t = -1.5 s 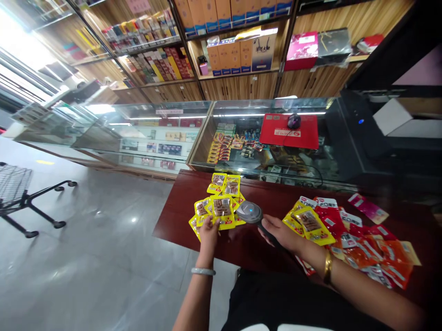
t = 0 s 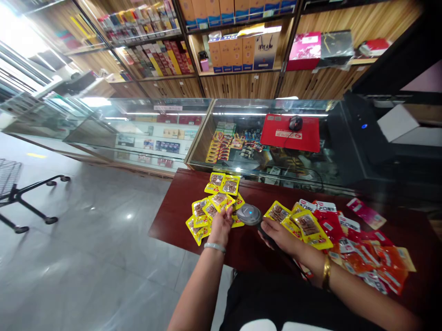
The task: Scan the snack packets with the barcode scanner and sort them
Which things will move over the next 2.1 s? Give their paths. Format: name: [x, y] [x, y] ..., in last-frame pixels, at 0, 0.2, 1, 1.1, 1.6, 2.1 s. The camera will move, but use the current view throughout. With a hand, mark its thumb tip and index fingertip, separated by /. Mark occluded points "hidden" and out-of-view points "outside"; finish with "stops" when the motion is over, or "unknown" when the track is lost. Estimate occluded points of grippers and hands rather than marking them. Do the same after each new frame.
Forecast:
handheld barcode scanner: [253, 220] [257, 218] [260, 213] [259, 212] [259, 206] [262, 212]
yellow snack packet: [220, 201] [228, 212] [279, 210] stops
left hand: [226, 207]/[226, 206] [232, 222]/[231, 222] [243, 209]/[237, 203] [235, 196]/[227, 191] [233, 192]/[231, 193] unknown
right hand: [260, 223]/[261, 231] [263, 220]/[264, 231] [267, 215]/[267, 225] [266, 213]/[266, 223] [265, 206]/[265, 218] [269, 213]/[269, 224]

